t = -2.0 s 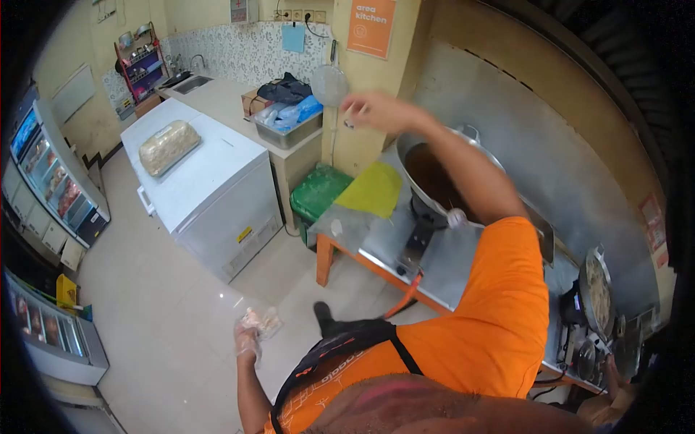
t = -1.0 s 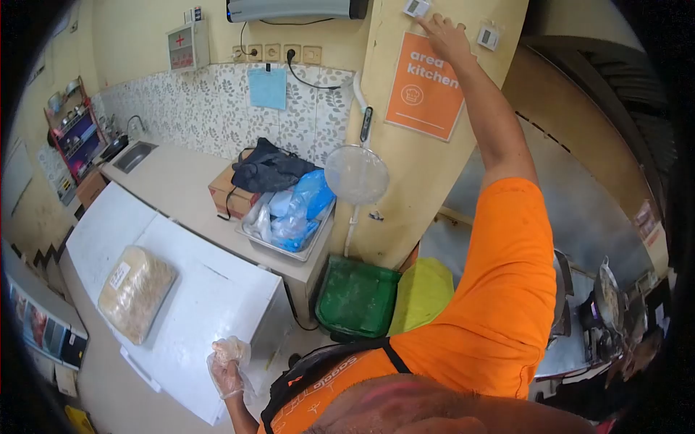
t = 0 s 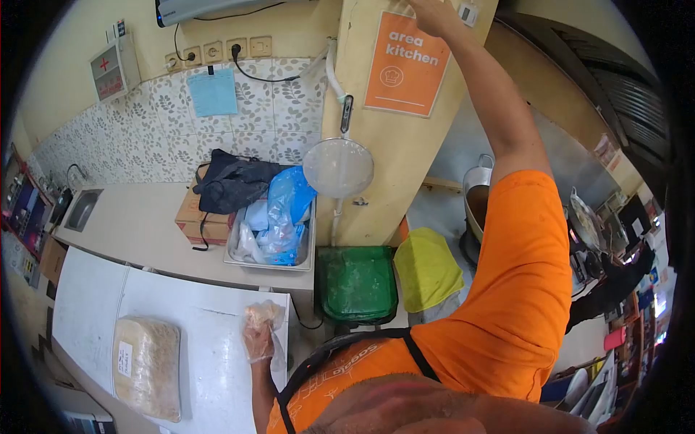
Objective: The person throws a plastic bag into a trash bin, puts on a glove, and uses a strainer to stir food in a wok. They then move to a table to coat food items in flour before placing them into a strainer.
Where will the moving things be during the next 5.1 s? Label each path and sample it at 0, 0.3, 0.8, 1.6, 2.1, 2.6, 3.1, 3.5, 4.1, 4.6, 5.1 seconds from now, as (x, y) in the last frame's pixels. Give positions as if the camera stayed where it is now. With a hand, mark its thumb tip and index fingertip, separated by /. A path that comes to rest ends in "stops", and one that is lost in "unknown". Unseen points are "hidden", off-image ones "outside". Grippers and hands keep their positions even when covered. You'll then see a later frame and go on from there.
crumpled flour-stained clear plastic bag: (264, 316) (251, 328) (262, 307) (271, 309) (273, 309) (276, 284) (260, 269) (334, 279) (348, 296) stops
left hand: (266, 320)/(262, 312) (257, 332)/(251, 324) (273, 310)/(268, 303) (278, 306)/(276, 302) (278, 300)/(274, 296) (283, 276)/(277, 276) (275, 269)/(261, 259) (343, 287)/(342, 281) (355, 290)/(356, 282) (305, 294)/(304, 289) (333, 306)/(335, 302)
right hand: (426, 16)/outside (420, 14)/outside (425, 19)/outside (420, 7)/outside (421, 5)/outside (361, 221)/(342, 218) (290, 295)/(293, 290) (339, 260)/(342, 256) (374, 281)/(376, 278) (365, 295)/(366, 293) (402, 319)/(403, 310)

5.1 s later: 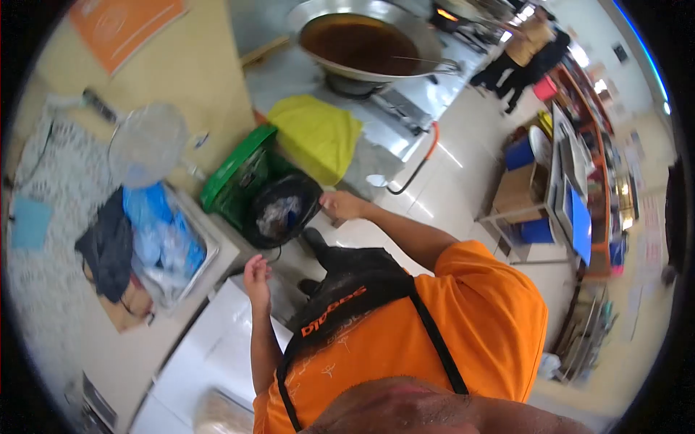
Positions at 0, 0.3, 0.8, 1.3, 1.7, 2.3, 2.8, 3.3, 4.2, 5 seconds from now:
left hand: (263, 263)/(261, 256) (327, 234)/(326, 223) (412, 230)/(411, 224) (419, 208)/(415, 209) (492, 124)/(489, 123) (472, 146)/(469, 146) (468, 102)/(467, 101) (488, 146)/(486, 147) (483, 135)/(479, 135) (478, 140)/(474, 138)
right hand: (329, 211)/(323, 202) (419, 245)/(417, 237) (488, 264)/(485, 263) (499, 221)/(497, 221) (515, 199)/(512, 200) (514, 107)/(512, 108) (491, 58)/(489, 61) (482, 54)/(482, 56) (480, 55)/(481, 57) (483, 58)/(483, 64)

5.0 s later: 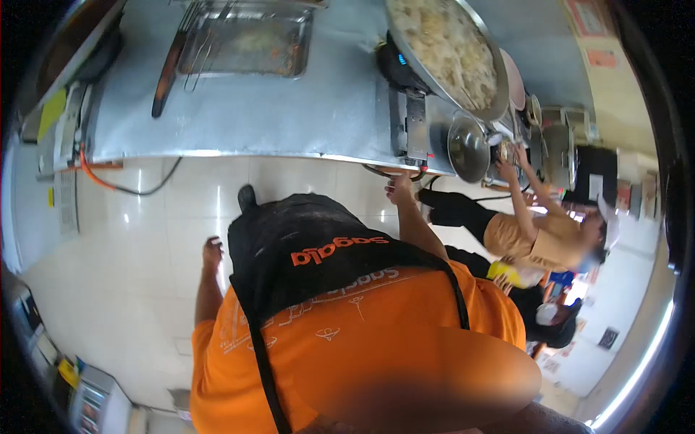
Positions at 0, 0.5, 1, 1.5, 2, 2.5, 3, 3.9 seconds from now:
left hand: (216, 244)/(218, 236) (196, 220)/(201, 215) (211, 200)/(218, 194) (233, 240)/(238, 235) (279, 241)/(282, 239) (331, 243)/(333, 242) (340, 246)/(342, 244) (198, 283)/(199, 276)
right hand: (406, 170)/(391, 177) (343, 200)/(342, 201) (333, 277)/(330, 278) (318, 320)/(315, 320) (327, 353)/(325, 354) (311, 361)/(307, 358) (360, 355)/(359, 353) (346, 294)/(345, 290)

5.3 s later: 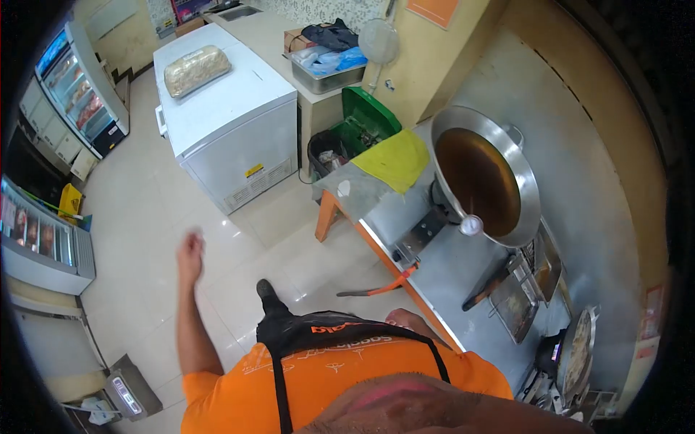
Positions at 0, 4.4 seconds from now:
right hand: (387, 320)/(386, 323) (326, 269)/(331, 272)

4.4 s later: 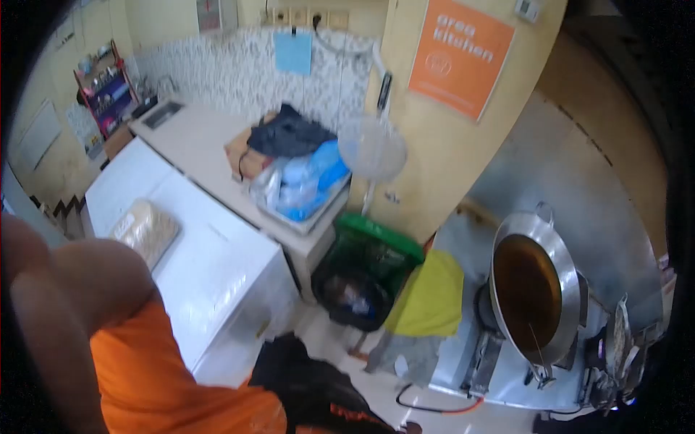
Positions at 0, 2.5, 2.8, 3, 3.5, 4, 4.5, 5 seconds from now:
right hand: (408, 428)/(410, 424) outside outside outside unknown

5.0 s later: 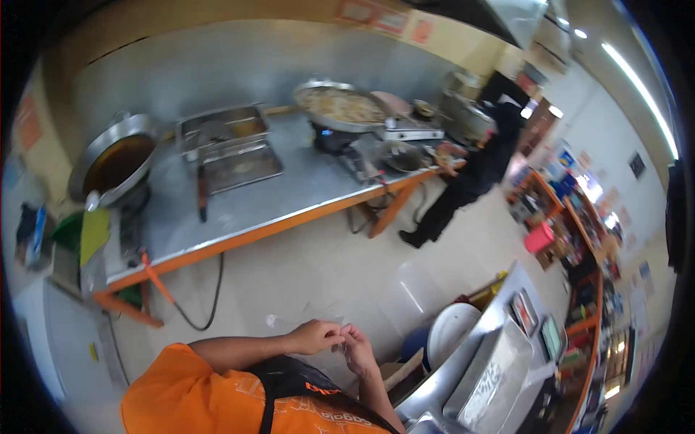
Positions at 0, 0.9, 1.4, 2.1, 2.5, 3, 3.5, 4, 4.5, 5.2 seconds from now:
clear disposable plastic glove: (324, 323) (224, 371) (130, 385) (111, 320) (98, 288) (105, 316) (188, 345) (248, 264) (303, 213) (237, 196)
left hand: (342, 341)/(335, 340) (202, 374)/(201, 373) (133, 395)/(137, 393) (122, 351)/(123, 342) (110, 329)/(110, 322) (110, 350)/(113, 347) (171, 372)/(175, 373) (223, 311)/(228, 309) (225, 233)/(226, 234) (203, 327)/(205, 334)
right hand: (341, 331)/(340, 336) (231, 364)/(237, 374) (142, 392)/(140, 389) (122, 312)/(116, 311) (101, 283)/(102, 276) (102, 310)/(105, 278) (197, 355)/(217, 309) (265, 244)/(280, 224) (305, 189)/(303, 194) (228, 183)/(226, 191)

